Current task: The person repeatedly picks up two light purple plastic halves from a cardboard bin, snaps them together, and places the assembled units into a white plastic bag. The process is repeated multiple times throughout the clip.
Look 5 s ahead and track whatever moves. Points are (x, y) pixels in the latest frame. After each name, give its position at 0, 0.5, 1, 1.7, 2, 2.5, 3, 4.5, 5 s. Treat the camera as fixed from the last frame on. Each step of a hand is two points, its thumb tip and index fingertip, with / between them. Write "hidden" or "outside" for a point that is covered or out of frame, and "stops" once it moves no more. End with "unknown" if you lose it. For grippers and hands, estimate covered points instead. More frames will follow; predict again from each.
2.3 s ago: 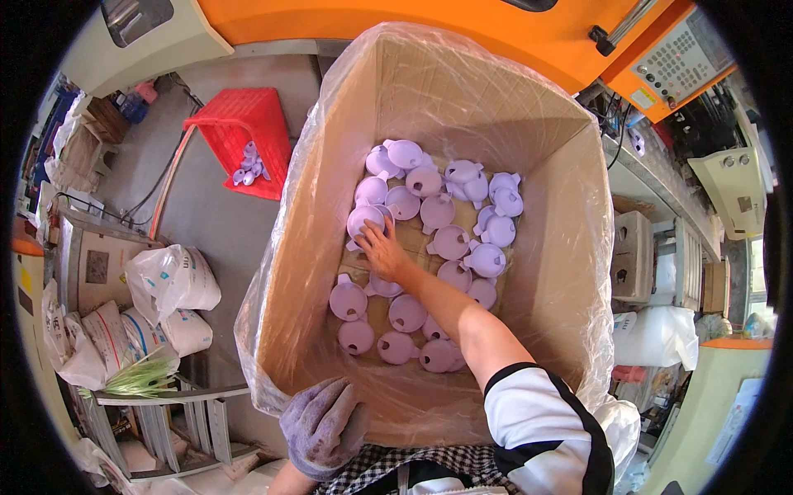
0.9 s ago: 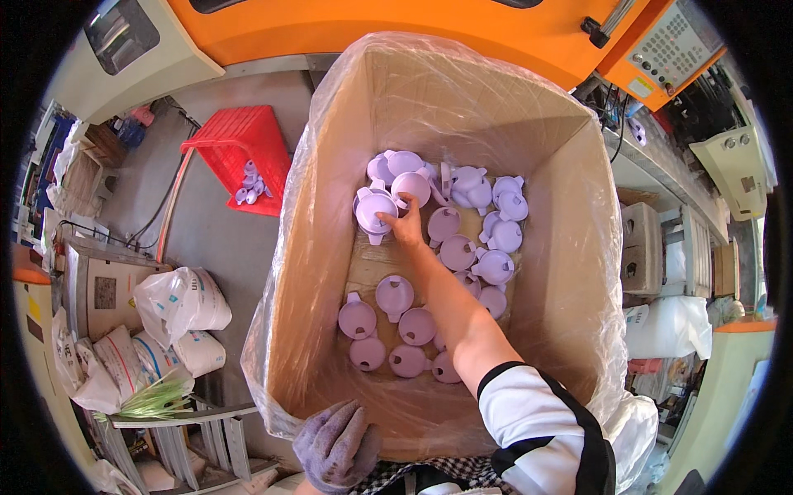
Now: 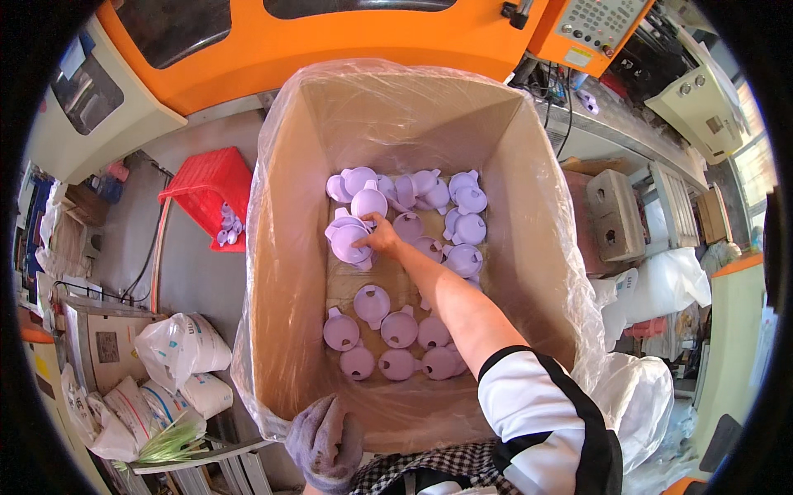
bunch of light purple plastic lids: (354, 230) (408, 200) (697, 412) (652, 454) (652, 454) (653, 451) (644, 467) (644, 467) (643, 455)
left hand: (343, 420)/(339, 402) (355, 428)/(347, 410) (618, 447)/(626, 432) (658, 459)/(655, 442) (650, 465)/(655, 439) (657, 450)/(663, 421) (654, 455)/(651, 448) (641, 473)/(649, 450) (649, 465)/(652, 442)
right hand: (352, 248)/(361, 221) (417, 238)/(408, 183) (681, 429)/(705, 399) (640, 460)/(651, 452) (642, 457)/(653, 452) (636, 466)/(645, 466) (633, 476)/(639, 481) (639, 467)/(652, 472) (634, 458)/(641, 454)

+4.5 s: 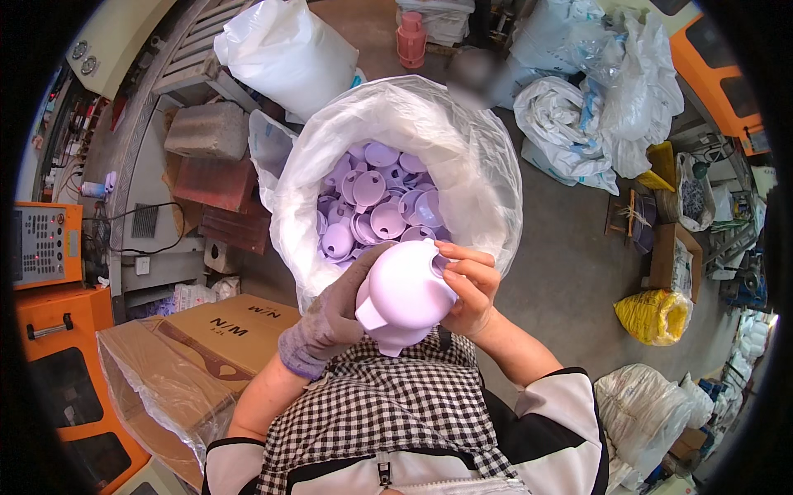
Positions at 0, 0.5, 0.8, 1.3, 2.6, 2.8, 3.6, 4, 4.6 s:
bunch of light purple plastic lids: (404, 295) (396, 263) (390, 261) (390, 259) (392, 269) (395, 269) (369, 271) (372, 275) (376, 275)
left hand: (389, 327)/(392, 245) (372, 308)/(372, 233) (351, 267)/(363, 227) (314, 271)/(353, 221) (302, 263)/(340, 231) (302, 265)/(335, 237) (317, 282)/(340, 223) (332, 296)/(338, 226) (338, 297)/(338, 225)
right hand: (417, 286)/(440, 275) (422, 257)/(434, 228) (420, 250)/(421, 226) (436, 241)/(438, 222) (435, 285)/(455, 277) (425, 281)/(465, 267) (380, 333)/(385, 283) (381, 339)/(397, 308) (381, 338)/(400, 307)

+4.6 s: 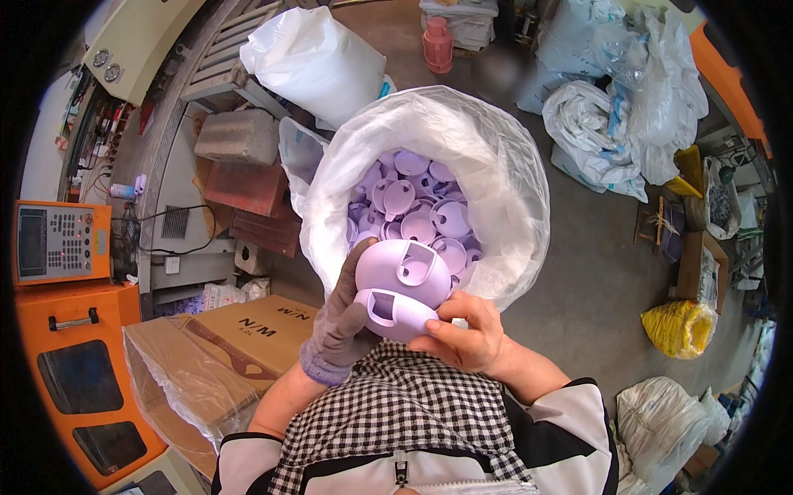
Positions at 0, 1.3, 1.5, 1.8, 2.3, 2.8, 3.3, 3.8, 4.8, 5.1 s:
bunch of light purple plastic lids: (401, 288) (379, 309) (378, 304) (362, 304) (276, 354) (222, 383) (178, 271) (141, 165) hidden hidden
left hand: (364, 309)/(367, 237) (347, 286)/(331, 231) (342, 286)/(322, 232) (328, 293)/(300, 244) (247, 353)/(221, 315) (210, 392)/(184, 375) (198, 433)/(184, 426) (192, 423)/(187, 424) (190, 406)/(181, 414) (191, 413)/(184, 423)
right hand: (404, 348)/(424, 321) (454, 250)/(457, 231) (423, 288)/(418, 271) (380, 305)/(386, 311) (291, 317)/(298, 353) (242, 389)/(241, 380) (182, 274)/(183, 267) (146, 164)/(144, 165) (94, 328)/(91, 329) (171, 363)/(178, 384)

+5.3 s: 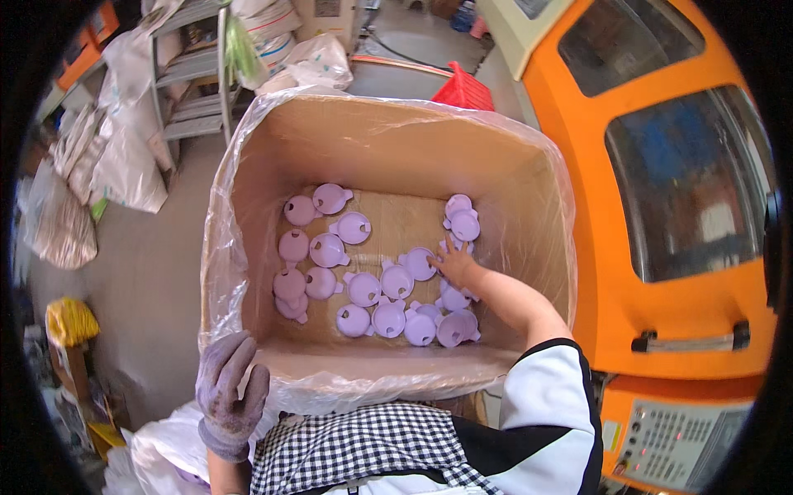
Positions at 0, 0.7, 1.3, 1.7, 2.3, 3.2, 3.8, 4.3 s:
bunch of light purple plastic lids: (461, 235) (466, 212) (427, 233) (301, 365) (163, 493) outside outside outside
left hand: (257, 367)/(251, 344) (331, 396)/(325, 373) (308, 411)/(288, 390) (236, 408)/(249, 329) outside/(146, 486) outside outside outside
right hand: (452, 284)/(428, 255) (452, 222)/(456, 206) (423, 234)/(409, 203) (361, 381)/(298, 344) outside outside/(144, 480) outside outside

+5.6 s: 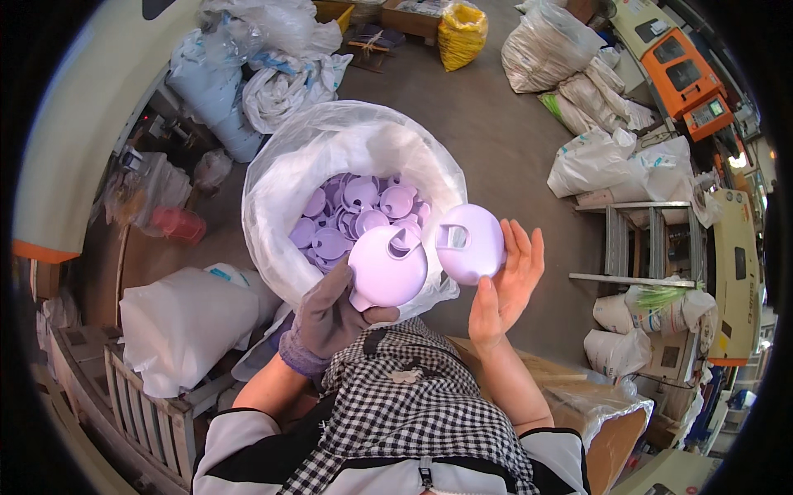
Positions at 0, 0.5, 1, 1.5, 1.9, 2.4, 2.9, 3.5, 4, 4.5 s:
bunch of light purple plastic lids: (424, 256) (381, 252) (374, 244) hidden hidden hidden hidden hidden hidden hidden
bunch of light purple plastic lids: hidden hidden hidden outside outside outside outside outside outside (581, 492)
left hand: (340, 269)/(372, 249) (325, 269)/(357, 244) (336, 284)/(339, 254) (486, 274)/(490, 239) (557, 378)/(575, 365) (567, 416)/(580, 400) (563, 418)/(578, 400) (553, 413)/(570, 398) (553, 418)/(567, 405) (564, 419)/(579, 404)
right hand: (476, 278)/(535, 228) (422, 266)/(448, 211) (409, 265)/(432, 215) (571, 418)/(603, 391) (534, 494)/(549, 487) (470, 492)/(488, 470) outside/(481, 482) (455, 481)/(454, 481) (459, 482)/(458, 480) (542, 474)/(541, 463)

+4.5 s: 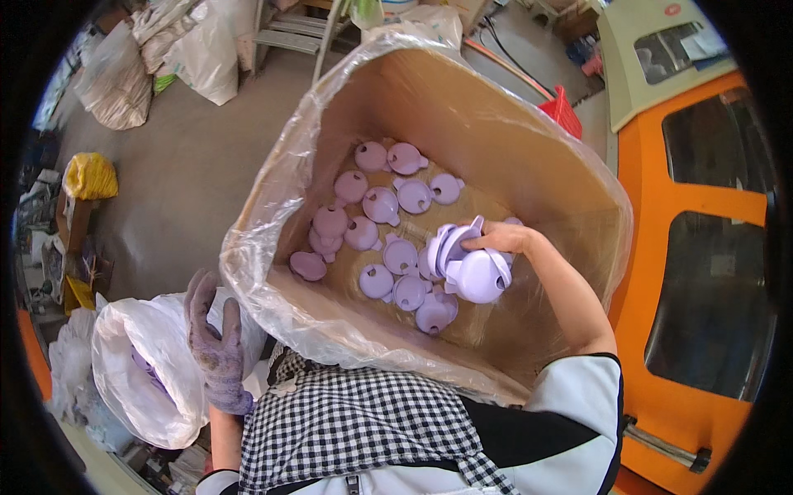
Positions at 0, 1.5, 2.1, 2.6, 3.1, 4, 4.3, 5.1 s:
bunch of light purple plastic lids: (467, 261) (117, 399) (109, 407) (106, 422) (110, 413) (99, 417) stops
left hand: (232, 303)/(214, 277) (128, 406)/(112, 428) (125, 415)/(111, 438) (130, 421)/(111, 439) (138, 434)/(115, 436) (117, 431)/(123, 402) (128, 423)/(124, 396) (127, 421)/(119, 405)
right hand: (464, 251)/(457, 236) (127, 358)/(138, 358) (109, 376)/(120, 374) (111, 390)/(124, 400) (111, 379)/(124, 391) (117, 369)/(128, 372) (113, 369)/(124, 369) (115, 374)/(121, 365)

